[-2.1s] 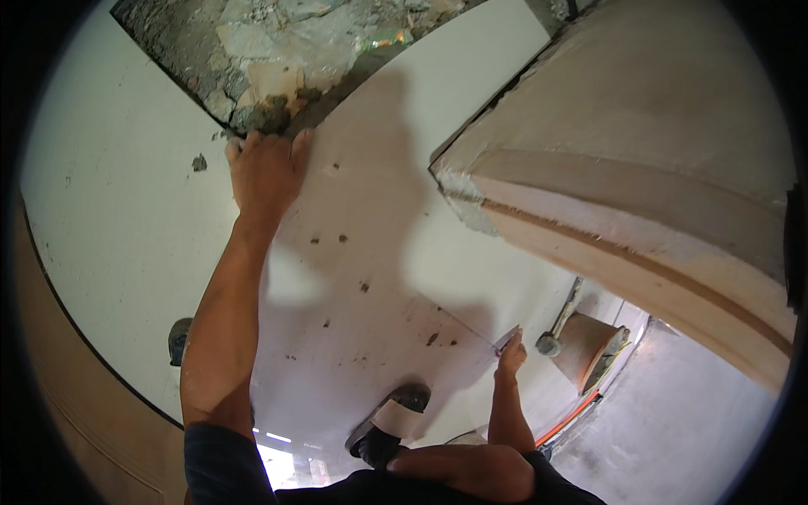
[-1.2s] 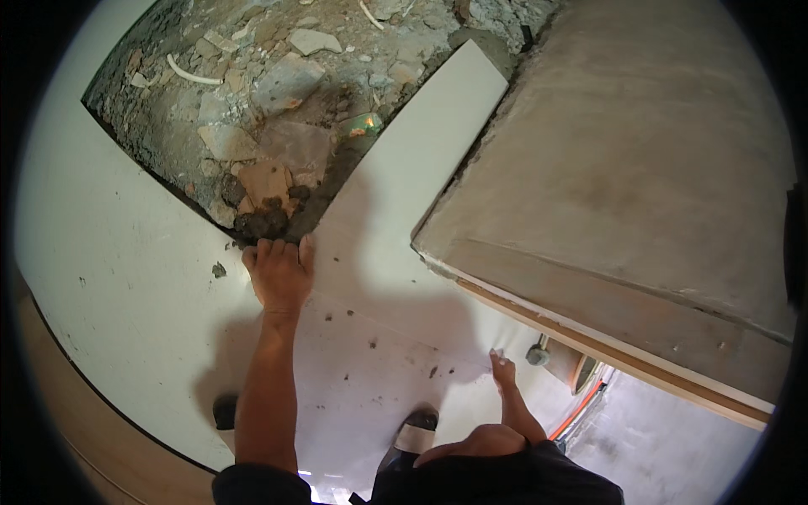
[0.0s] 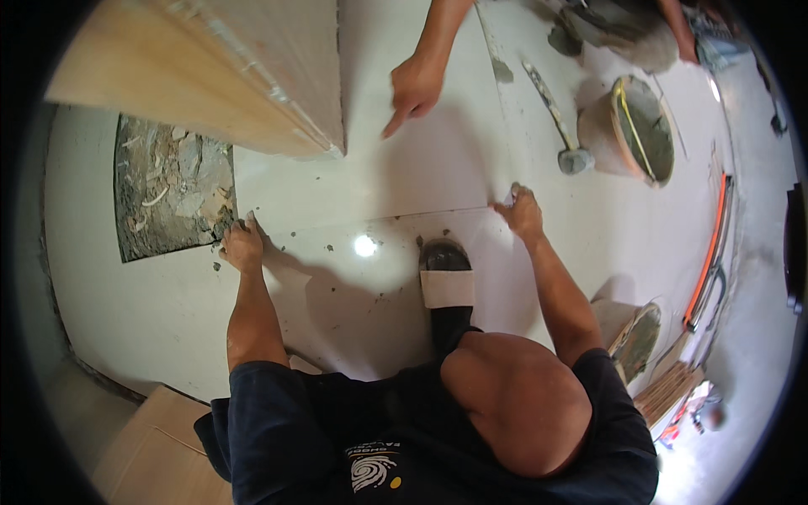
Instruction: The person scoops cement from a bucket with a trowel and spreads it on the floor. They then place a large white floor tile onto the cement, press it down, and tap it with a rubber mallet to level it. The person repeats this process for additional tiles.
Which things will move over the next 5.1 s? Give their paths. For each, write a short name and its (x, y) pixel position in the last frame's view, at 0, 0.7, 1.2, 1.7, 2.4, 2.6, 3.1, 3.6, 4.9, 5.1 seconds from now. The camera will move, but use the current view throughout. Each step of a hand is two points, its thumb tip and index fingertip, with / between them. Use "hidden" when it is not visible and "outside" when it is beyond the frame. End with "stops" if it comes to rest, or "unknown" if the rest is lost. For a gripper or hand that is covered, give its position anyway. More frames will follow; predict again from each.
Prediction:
large white notched floor tile: (369, 170) (363, 169) (361, 164) (362, 170) (383, 166) (384, 163) (388, 162) (383, 162) (386, 173) (382, 177)
left hand: (250, 217)/(238, 223) (264, 240)/(223, 231) (273, 239)/(239, 233) (250, 203)/(252, 219) (247, 198)/(257, 218) (247, 197)/(257, 214) (244, 197)/(258, 217) (245, 198)/(254, 217) (246, 218)/(249, 227) (243, 220)/(246, 227)
right hand: (493, 208)/(513, 194) (491, 211)/(509, 195) (497, 207)/(515, 195) (512, 187)/(527, 193) (526, 168)/(541, 190) (528, 165)/(541, 187) (531, 163)/(546, 185) (526, 165)/(544, 187) (524, 166)/(535, 193) (519, 167)/(533, 192)

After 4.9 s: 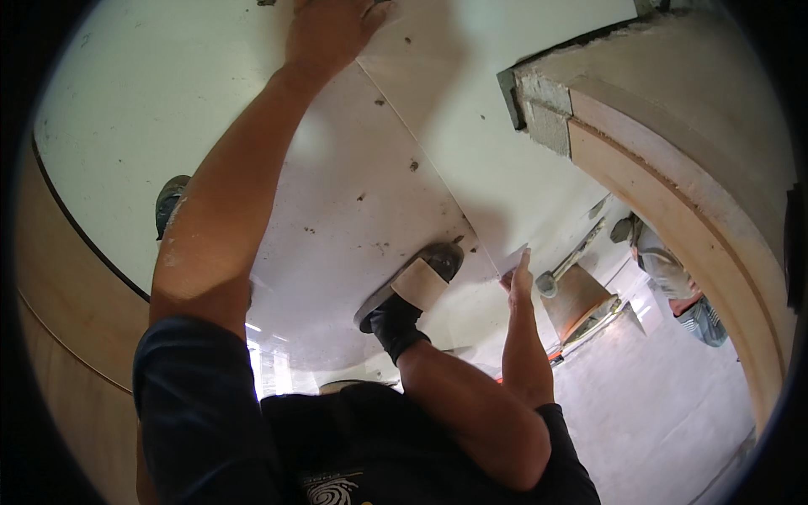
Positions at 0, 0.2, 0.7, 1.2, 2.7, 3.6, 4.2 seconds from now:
large white notched floor tile: (495, 158) (491, 158) (486, 156) (487, 128) (489, 144) stops
left hand: (383, 7)/(361, 13) (384, 6)/(364, 12) (363, 12)/(354, 4) (302, 29)/(294, 1) (337, 170)/(309, 135) (322, 184)/(286, 152) (311, 180)/(277, 152)
right hand: (529, 252)/(507, 265) (528, 251)/(506, 263) (515, 255)/(497, 266) (482, 263)/(479, 265) (650, 220)/(656, 226) (656, 240)/(668, 253) (687, 249)/(687, 258)

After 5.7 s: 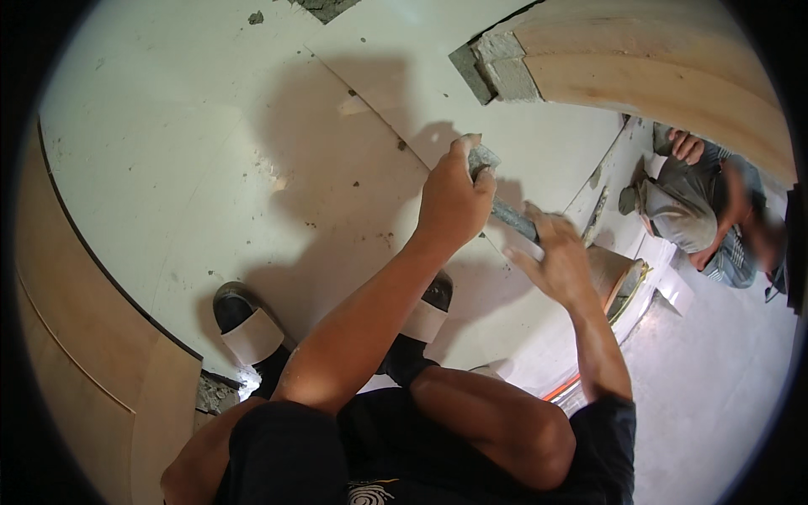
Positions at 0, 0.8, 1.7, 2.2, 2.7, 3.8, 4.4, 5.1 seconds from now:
small gray-handled hammer: (499, 205) (490, 107) (481, 119) (482, 119) (484, 122) (477, 118) (475, 123) (483, 113)
left hand: (487, 170)/(471, 141) (330, 124)/(279, 95) (331, 123)/(277, 93) (333, 123)/(277, 94) (331, 124)/(277, 94) (335, 129)/(277, 98) stops
right hand: (519, 244)/(543, 212) (493, 124)/(513, 134) (484, 138)/(501, 142) (480, 136)/(499, 140) (487, 134)/(503, 142) (482, 135)/(500, 143) (478, 140)/(497, 141) (483, 130)/(500, 134)

